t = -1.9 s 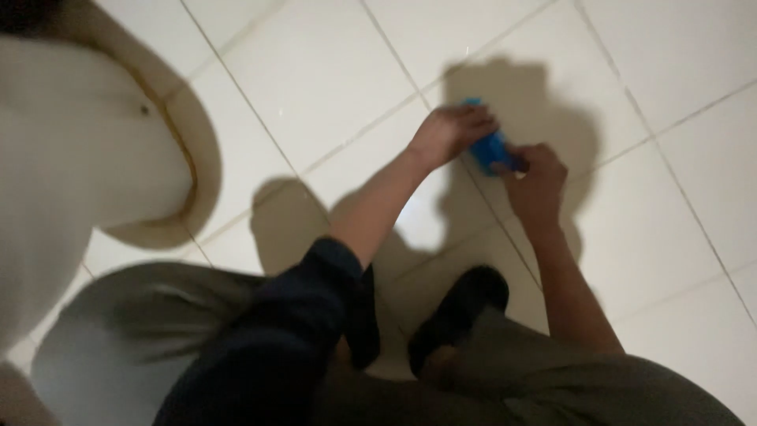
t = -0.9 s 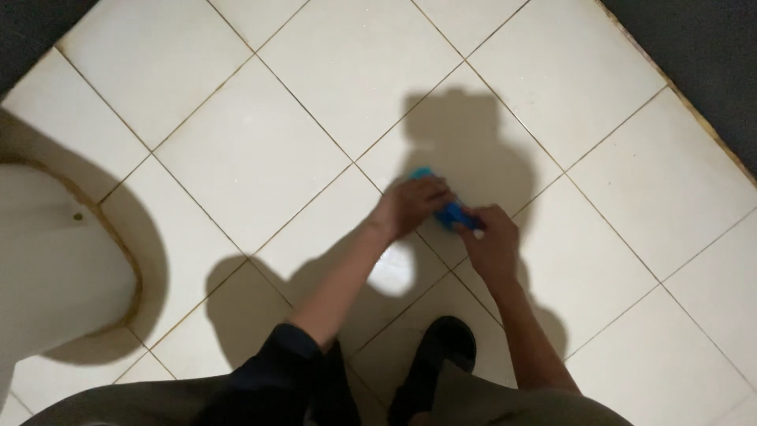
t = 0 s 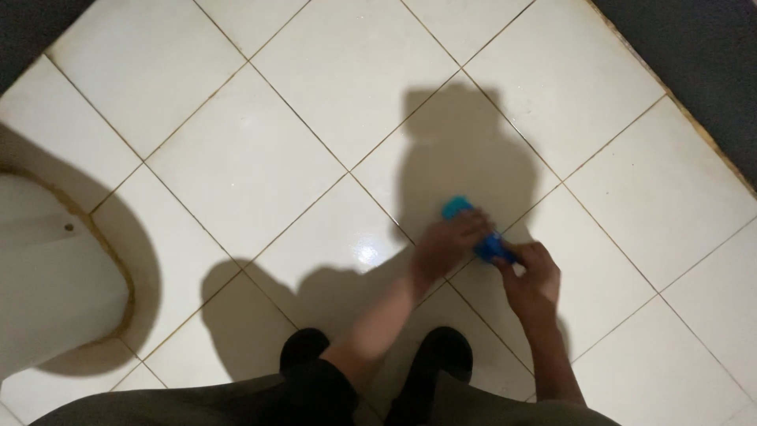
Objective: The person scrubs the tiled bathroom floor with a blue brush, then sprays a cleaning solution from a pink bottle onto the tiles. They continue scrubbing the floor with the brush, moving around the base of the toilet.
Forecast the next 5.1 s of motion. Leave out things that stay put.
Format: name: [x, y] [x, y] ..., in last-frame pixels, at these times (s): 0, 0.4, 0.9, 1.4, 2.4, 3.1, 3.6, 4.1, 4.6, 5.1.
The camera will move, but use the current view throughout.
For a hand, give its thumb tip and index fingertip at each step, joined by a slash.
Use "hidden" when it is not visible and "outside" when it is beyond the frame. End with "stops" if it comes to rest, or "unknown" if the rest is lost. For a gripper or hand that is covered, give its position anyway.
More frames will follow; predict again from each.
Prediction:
blue scrub brush: [477, 233] [464, 219] [417, 199] [503, 259] [352, 191] [522, 263] [374, 217] [338, 200] [457, 226] [445, 201]
left hand: [474, 238]/[490, 226] [457, 222]/[473, 210] [412, 202]/[424, 185] [494, 260]/[517, 252] [337, 196]/[354, 175] [516, 266]/[533, 253] [362, 221]/[378, 207] [326, 210]/[338, 191] [439, 228]/[464, 220] [427, 202]/[448, 195]
right hand: [493, 261]/[503, 246] [480, 244]/[488, 228] [430, 220]/[435, 206] [511, 287]/[522, 274] [368, 203]/[368, 187] [537, 287]/[545, 273] [397, 237]/[400, 222] [354, 217]/[356, 206] [469, 249]/[480, 238] [463, 224]/[470, 209]

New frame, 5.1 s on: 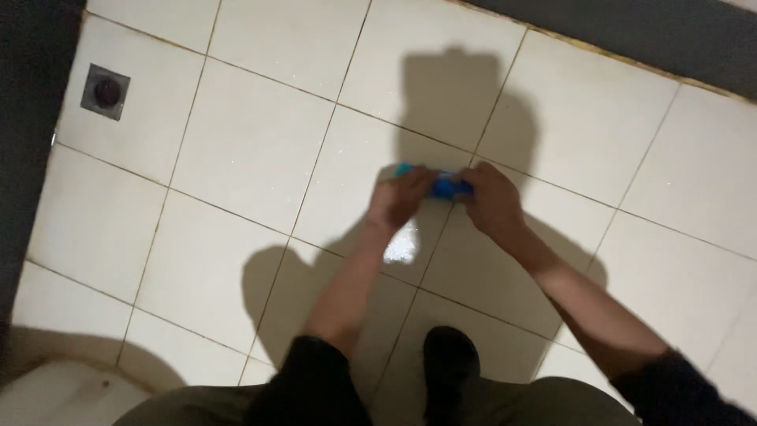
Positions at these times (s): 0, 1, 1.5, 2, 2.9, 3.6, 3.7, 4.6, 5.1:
blue scrub brush: [433, 182] [381, 157] [271, 141] [376, 153] [343, 119] [368, 116] [405, 115] [380, 100] [394, 106]
left hand: [416, 189]/[434, 173] [367, 155]/[380, 143] [254, 141]/[267, 128] [365, 150]/[379, 141] [328, 115]/[337, 105] [358, 107]/[367, 96] [393, 106]/[407, 96] [365, 94]/[380, 82] [379, 98]/[395, 87]
right hand: [460, 199]/[460, 181] [403, 161]/[398, 149] [294, 144]/[288, 133] [394, 164]/[391, 149] [367, 123]/[362, 109] [386, 125]/[387, 110] [422, 125]/[422, 108] [395, 108]/[398, 91] [410, 118]/[413, 105]

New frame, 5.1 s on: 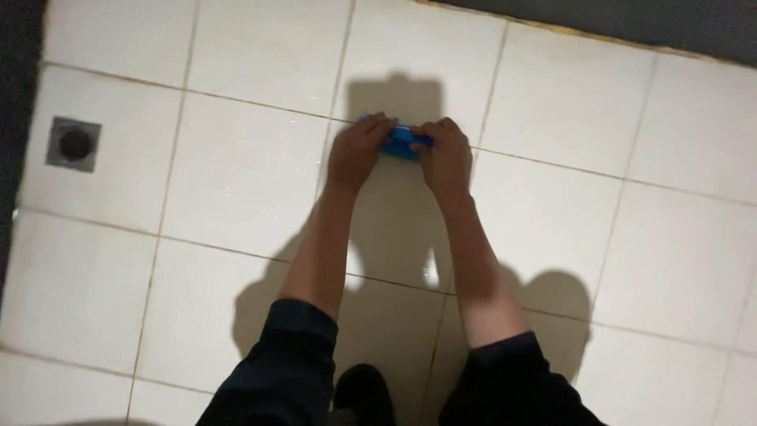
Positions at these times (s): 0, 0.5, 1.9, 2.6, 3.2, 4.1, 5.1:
blue scrub brush: [395, 138] [518, 142] [234, 232] [410, 225] [289, 254] [387, 215] [281, 229]
left hand: [377, 133]/[393, 119] [509, 139]/[526, 122] [224, 232]/[230, 214] [409, 218]/[408, 215] [281, 259]/[281, 245] [385, 221]/[385, 205] [263, 241]/[269, 217]
right hand: [415, 147]/[416, 134] [539, 156]/[547, 136] [238, 239]/[237, 221] [433, 233]/[420, 222] [306, 240]/[293, 237] [416, 221]/[407, 212] [306, 219]/[291, 212]

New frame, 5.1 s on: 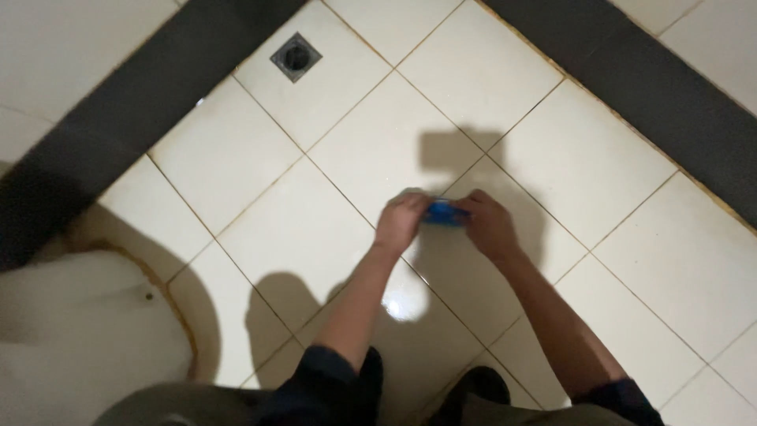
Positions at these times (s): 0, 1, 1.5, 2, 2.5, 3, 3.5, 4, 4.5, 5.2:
blue scrub brush: [435, 212] [475, 214] [625, 261] [547, 203] [394, 166] [404, 178] [533, 238] [558, 252] [423, 198] [420, 214]
left hand: [411, 213]/[431, 197] [457, 219]/[475, 203] [613, 260]/[627, 255] [526, 205]/[547, 193] [382, 169]/[387, 155] [386, 187]/[397, 169] [517, 240]/[534, 229] [546, 255]/[561, 245] [411, 203]/[419, 189] [401, 216]/[415, 203]
right hand: [464, 216]/[456, 203] [496, 230]/[493, 219] [649, 284]/[654, 268] [571, 212]/[574, 198] [406, 165]/[407, 155] [417, 182]/[417, 172] [558, 255]/[561, 242] [588, 269]/[589, 256] [445, 200]/[441, 191] [441, 218]/[440, 206]

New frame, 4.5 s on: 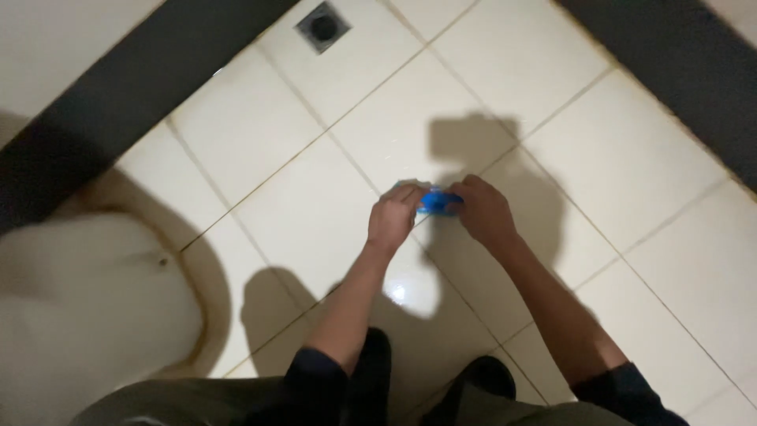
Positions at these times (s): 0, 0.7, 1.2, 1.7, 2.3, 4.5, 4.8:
blue scrub brush: [428, 201] [423, 217] [508, 280] [460, 247] [441, 176] [268, 314] hidden
left hand: [416, 206]/[425, 191] [404, 218]/[419, 205] [502, 279]/[514, 274] [440, 246]/[459, 235] [417, 180]/[436, 166] unknown
right hand: [452, 206]/[448, 196] [445, 225]/[446, 212] [526, 305]/[535, 291] [479, 266]/[485, 253] [463, 191]/[465, 173] [469, 299]/[479, 241] [535, 380]/[556, 315]

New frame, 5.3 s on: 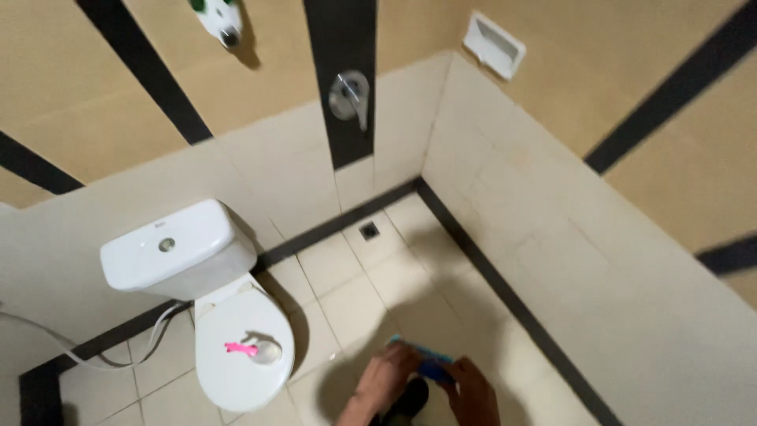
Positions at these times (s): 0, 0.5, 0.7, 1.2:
blue scrub brush: [423, 361] [445, 376] [471, 391] outside
left hand: [411, 379]/[422, 365] [423, 379]/[445, 372] [446, 391]/[470, 388] outside
right hand: [440, 382]/[443, 367] [457, 402]/[461, 388] [475, 419]/[486, 408] outside

